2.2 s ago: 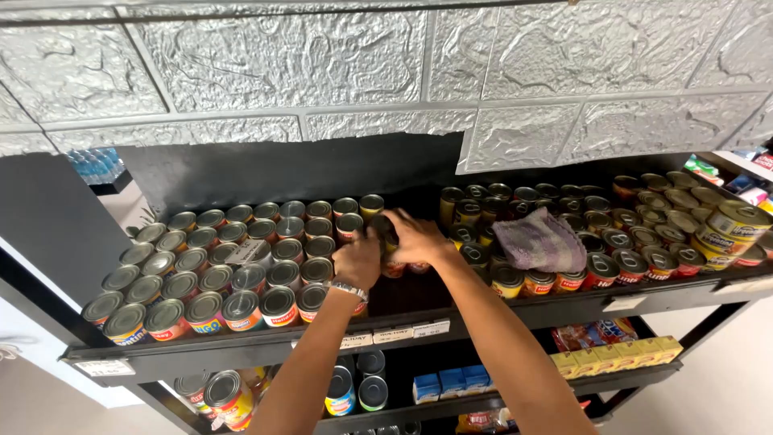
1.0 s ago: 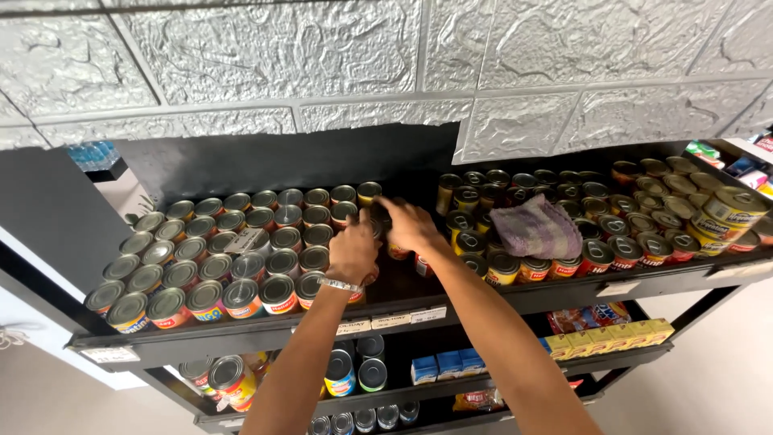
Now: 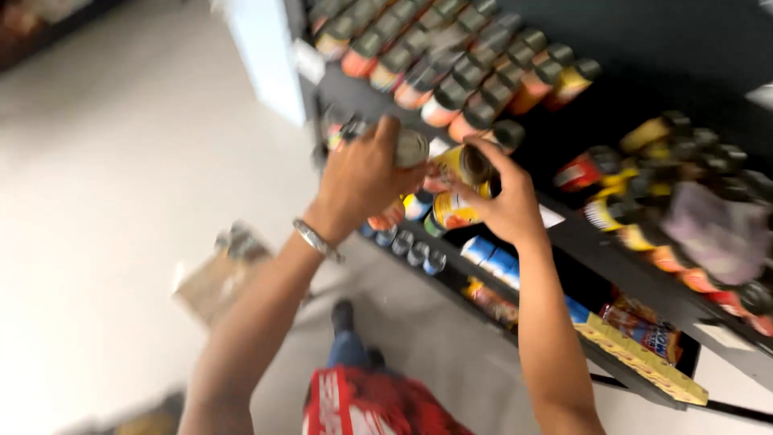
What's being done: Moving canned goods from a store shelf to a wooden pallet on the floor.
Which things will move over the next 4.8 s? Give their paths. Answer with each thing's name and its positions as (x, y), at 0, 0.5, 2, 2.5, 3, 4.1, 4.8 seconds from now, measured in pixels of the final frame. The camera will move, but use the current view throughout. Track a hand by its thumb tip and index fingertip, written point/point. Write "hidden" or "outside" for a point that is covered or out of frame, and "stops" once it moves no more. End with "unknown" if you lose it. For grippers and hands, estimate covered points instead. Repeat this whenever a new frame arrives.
yellow-orange labeled can: (407, 150) (146, 289) (240, 262) (241, 263) (241, 263) (243, 262) (247, 261)
yellow-orange labeled can: (385, 214) (181, 321) hidden (255, 286) (255, 283) (255, 275) (259, 274)
yellow labeled can: (461, 166) (249, 245) (252, 248) (255, 249) (255, 249) (256, 250) (262, 249)
yellow labeled can: (458, 208) (267, 268) (258, 262) (269, 263) (269, 263) (267, 261) (274, 261)
left hand: (428, 167)/(389, 135) (165, 284)/(123, 288) (245, 263)/(224, 261) (253, 285)/(236, 283) (250, 279)/(233, 280) (261, 276)/(225, 262) (253, 292)/(222, 276)
right hand: (454, 186)/(468, 140) (251, 251)/(244, 222) (247, 254)/(254, 236) (256, 264)/(265, 251) (257, 263)/(266, 246) (261, 256)/(256, 238) (283, 257)/(285, 252)

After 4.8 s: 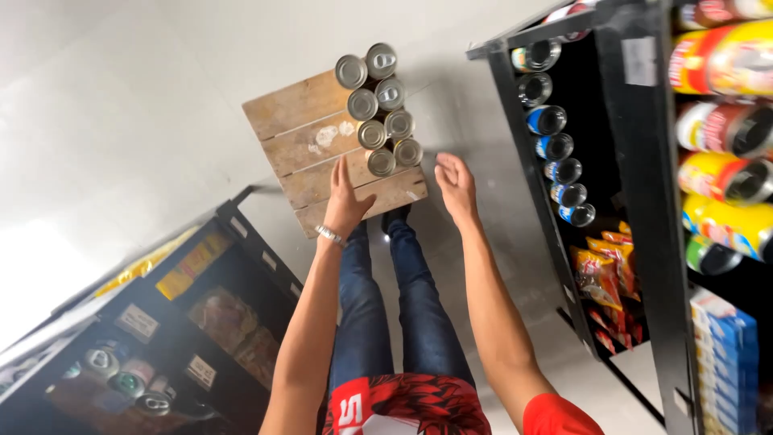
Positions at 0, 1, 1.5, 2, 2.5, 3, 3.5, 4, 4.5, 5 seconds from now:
left hand: (375, 199)/(340, 154) outside outside outside outside outside outside outside outside outside
right hand: (437, 168)/(440, 155) outside outside outside outside outside outside outside outside unknown

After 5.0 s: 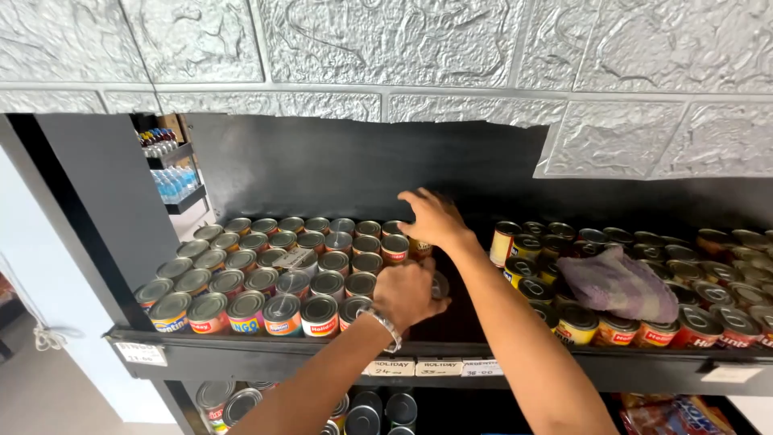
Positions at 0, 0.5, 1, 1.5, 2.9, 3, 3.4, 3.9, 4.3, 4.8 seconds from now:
red pull-tab can: (436, 286) (433, 284) (435, 284) (433, 287) (448, 286) (448, 295) outside outside outside outside
orange labeled can: hidden (400, 325) (401, 329) (401, 330) hidden hidden hidden outside outside hidden
orange can with red logo: (395, 249) (394, 246) (394, 239) (395, 236) (403, 230) (398, 233) (319, 361) outside outside outside
yellow can with red lettering: (420, 245) hidden hidden hidden (447, 212) (449, 212) (413, 296) outside outside outside
left hand: (449, 302)/(421, 268) (442, 300)/(421, 263) (446, 299)/(422, 264) (444, 295)/(417, 263) (460, 302)/(432, 258) (463, 317)/(428, 267) outside outside outside outside
right hand: (398, 227)/(401, 196) (383, 258)/(388, 218) (393, 265)/(384, 225) (388, 255)/(391, 221) (403, 248)/(403, 200) (402, 254)/(400, 201) (332, 404)/(312, 309) outside outside outside

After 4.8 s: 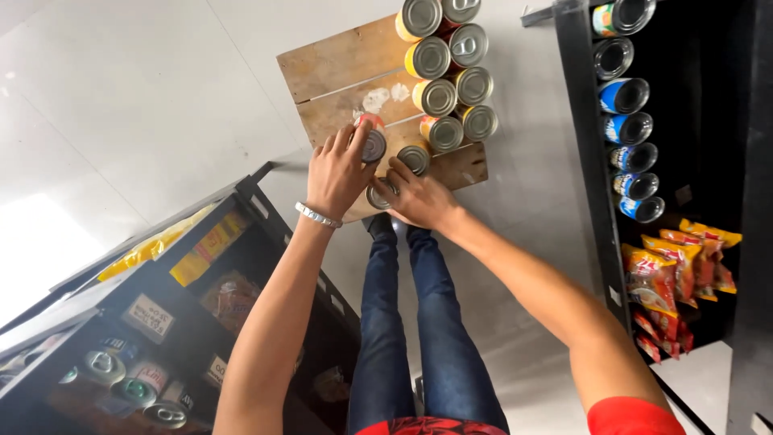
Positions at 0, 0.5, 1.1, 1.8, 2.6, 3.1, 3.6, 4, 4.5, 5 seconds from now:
red pull-tab can: (371, 140) (390, 134) (387, 134) (403, 137) (410, 138) stops
orange can with red logo: (382, 193) (387, 197) (384, 198) (384, 198) (384, 198) (403, 200) stops
orange labeled can: hidden hidden (419, 199) (410, 202) (458, 176) (455, 177) (455, 177) (455, 177) (455, 177) hidden
left hand: (376, 163)/(366, 121) (394, 157)/(389, 114) (393, 157)/(385, 114) (396, 159)/(386, 112) (403, 177)/(372, 137) (397, 202)/(383, 185) (388, 226)/(382, 214) (548, 381)/(550, 361) outside unknown
right hand: (391, 206)/(375, 177) (394, 206)/(383, 188) (415, 191)/(448, 168) (400, 177)/(428, 164) (445, 174)/(460, 170) (412, 213)/(405, 206) (406, 245)/(407, 227) (604, 371)/(601, 333) outside unknown

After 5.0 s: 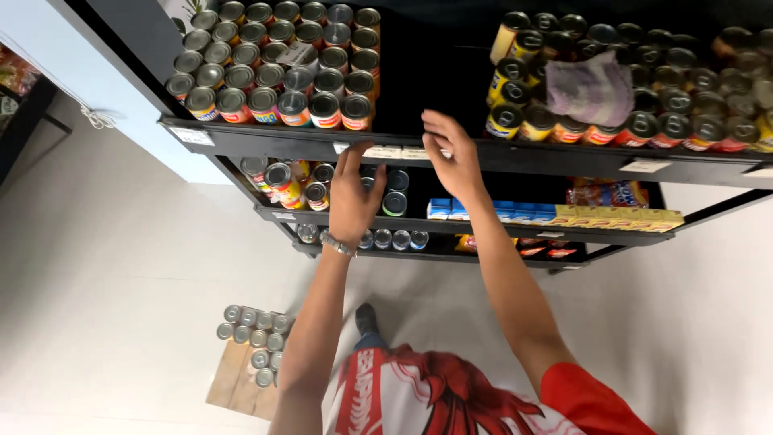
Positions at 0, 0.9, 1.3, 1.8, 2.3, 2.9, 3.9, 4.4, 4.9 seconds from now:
orange labeled can: (359, 85) hidden hidden hidden hidden hidden (274, 168) (185, 383) outside
orange can with red logo: (356, 112) hidden hidden hidden hidden hidden (304, 209) (234, 392) outside
orange and cream can: (366, 40) (366, 40) (366, 40) (366, 40) (367, 43) (379, 54) (314, 143) (235, 309) (196, 378)
orange and cream can: (365, 63) (365, 63) hidden hidden hidden (378, 81) (327, 173) (261, 327) (223, 389)
left hand: (381, 165)/(369, 141) (374, 112)/(346, 53) (371, 111)/(349, 58) (374, 103)/(360, 55) (384, 102)/(369, 68) (376, 97)/(374, 63) (288, 183)/(249, 156) (199, 384)/(156, 391) outside
right hand: (425, 137)/(427, 113) (357, 53)/(375, 36) (340, 57)/(366, 25) (355, 42)/(381, 35) (353, 52)/(381, 34) (381, 60)/(400, 38) (323, 164)/(323, 116) (252, 312)/(238, 282) (215, 376)/(206, 351)

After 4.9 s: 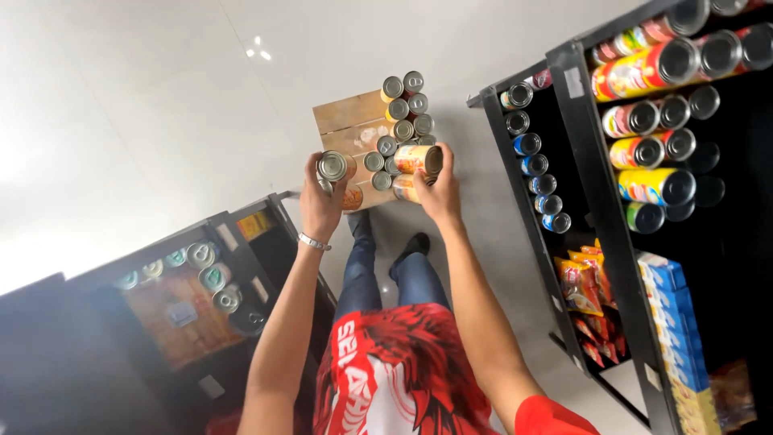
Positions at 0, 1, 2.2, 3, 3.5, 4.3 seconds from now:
orange labeled can: (336, 167) (349, 111) (363, 116) (348, 129) (393, 113) (393, 113)
orange can with red logo: (348, 196) hidden (377, 136) stops
orange and cream can: (418, 160) (374, 130) (389, 135) (367, 125) (395, 123) (395, 123)
orange and cream can: (409, 187) hidden (386, 139) hidden hidden hidden
left hand: (343, 179)/(316, 154) (350, 125)/(340, 99) (360, 106)/(355, 104) (348, 125)/(338, 117) (377, 120)/(377, 120) outside
right hand: (418, 171)/(439, 142) (354, 117)/(383, 106) (386, 107)/(388, 113) (375, 109)/(357, 92) (478, 180)/(485, 161) outside

